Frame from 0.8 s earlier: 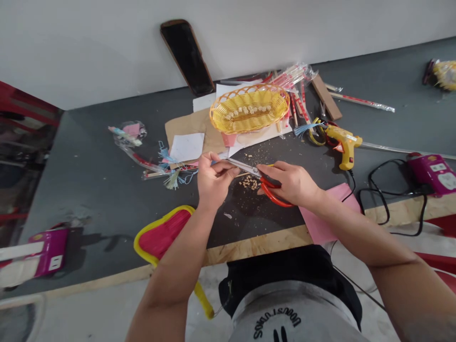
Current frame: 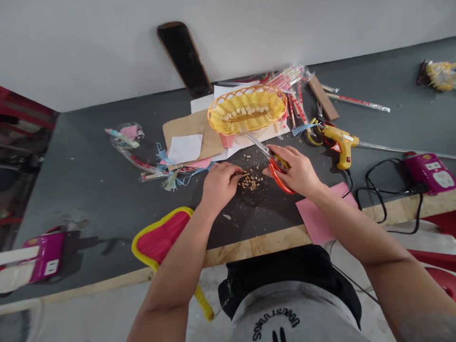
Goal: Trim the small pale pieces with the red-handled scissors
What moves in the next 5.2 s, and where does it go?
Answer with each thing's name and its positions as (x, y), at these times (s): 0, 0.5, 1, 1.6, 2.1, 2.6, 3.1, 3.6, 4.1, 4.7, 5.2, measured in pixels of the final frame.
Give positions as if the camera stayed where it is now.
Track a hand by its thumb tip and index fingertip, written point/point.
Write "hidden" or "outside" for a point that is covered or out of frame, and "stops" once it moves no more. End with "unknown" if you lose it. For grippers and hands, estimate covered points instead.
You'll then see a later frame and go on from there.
scissors with red and yellow handles: (271, 160) (267, 164) (262, 172) (260, 174) stops
left hand: (240, 174)/(244, 174) (235, 167)/(235, 167) (240, 169)/(239, 165) (240, 169)/(237, 166) (241, 168)/(239, 168) (244, 169)/(240, 171) (244, 170)/(240, 173) (242, 169)/(238, 170) (247, 172)/(244, 176) (248, 174)/(244, 177) (247, 174)/(245, 179)
right hand: (263, 170)/(267, 148) (260, 179)/(260, 154) (256, 189)/(254, 163) (256, 186)/(255, 164) (254, 191)/(253, 165) (254, 192)/(253, 166) (253, 191)/(253, 166) (252, 188)/(263, 166) (251, 196)/(261, 169) (252, 193)/(266, 177) (249, 195)/(262, 171)

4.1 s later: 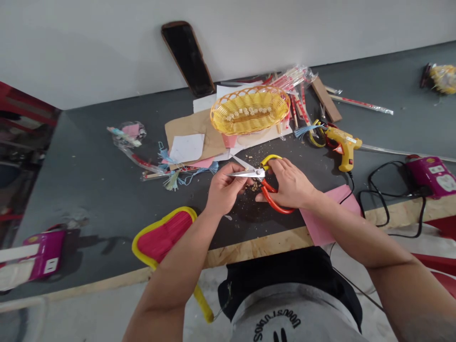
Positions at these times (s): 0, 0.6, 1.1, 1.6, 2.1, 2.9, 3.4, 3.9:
right hand: (253, 196)/(263, 170) (254, 194)/(268, 177) (251, 196)/(264, 172) (254, 195)/(268, 178) (253, 192)/(265, 172) (254, 193)/(267, 177) (252, 198)/(263, 175) (254, 191)/(267, 175)

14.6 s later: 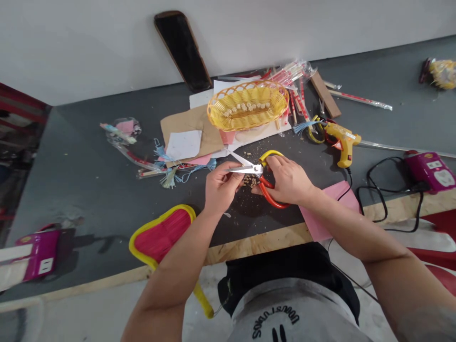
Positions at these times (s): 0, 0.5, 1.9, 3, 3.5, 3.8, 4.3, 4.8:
scissors with red and yellow handles: (262, 172) (262, 172) (263, 174) (267, 177) (267, 175) (264, 174) (265, 177) (272, 168)
left hand: (246, 168)/(245, 170) (247, 170)/(244, 173) (250, 173)/(248, 179) (252, 171)/(251, 175) (252, 171)/(251, 177) (251, 172)/(249, 180) (252, 171)/(251, 181) (244, 165)/(242, 169)
right hand: (250, 187)/(264, 168) (250, 190)/(263, 170) (249, 191)/(263, 169) (256, 192)/(271, 181) (255, 191)/(269, 175) (251, 191)/(264, 170) (254, 192)/(268, 178) (262, 183)/(272, 163)

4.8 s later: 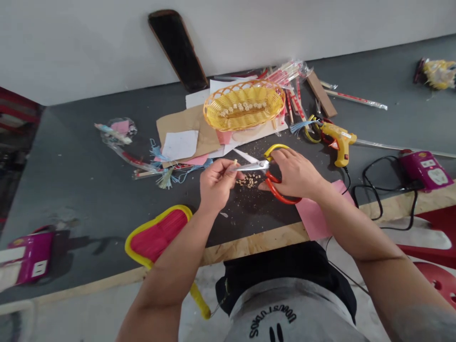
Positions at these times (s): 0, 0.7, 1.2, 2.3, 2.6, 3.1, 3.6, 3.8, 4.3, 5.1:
scissors with red and yellow handles: (269, 167) (279, 157) (279, 160) (280, 156) (280, 156) (280, 156) (280, 156) (281, 158) (281, 159) (260, 169)
small pale wooden stick: (235, 163) (242, 162) (246, 165) (251, 174) (233, 171) (234, 172) (233, 173) (229, 170) (215, 162) (209, 163)
left hand: (240, 165)/(239, 168) (242, 165)/(241, 164) (242, 167)/(246, 167) (250, 173)/(250, 175) (251, 174)/(249, 173) (251, 174)/(252, 174) (252, 175)/(250, 176) (249, 172)/(245, 174) (236, 163)/(230, 165) (231, 163)/(225, 162)
right hand: (259, 182)/(269, 162) (280, 173)/(289, 156) (276, 160)/(281, 156) (254, 171)/(258, 178) (253, 171)/(252, 171) (253, 175)/(247, 175) (253, 175)/(249, 173) (269, 161)/(268, 153) (283, 171)/(282, 150) (256, 193)/(256, 150)

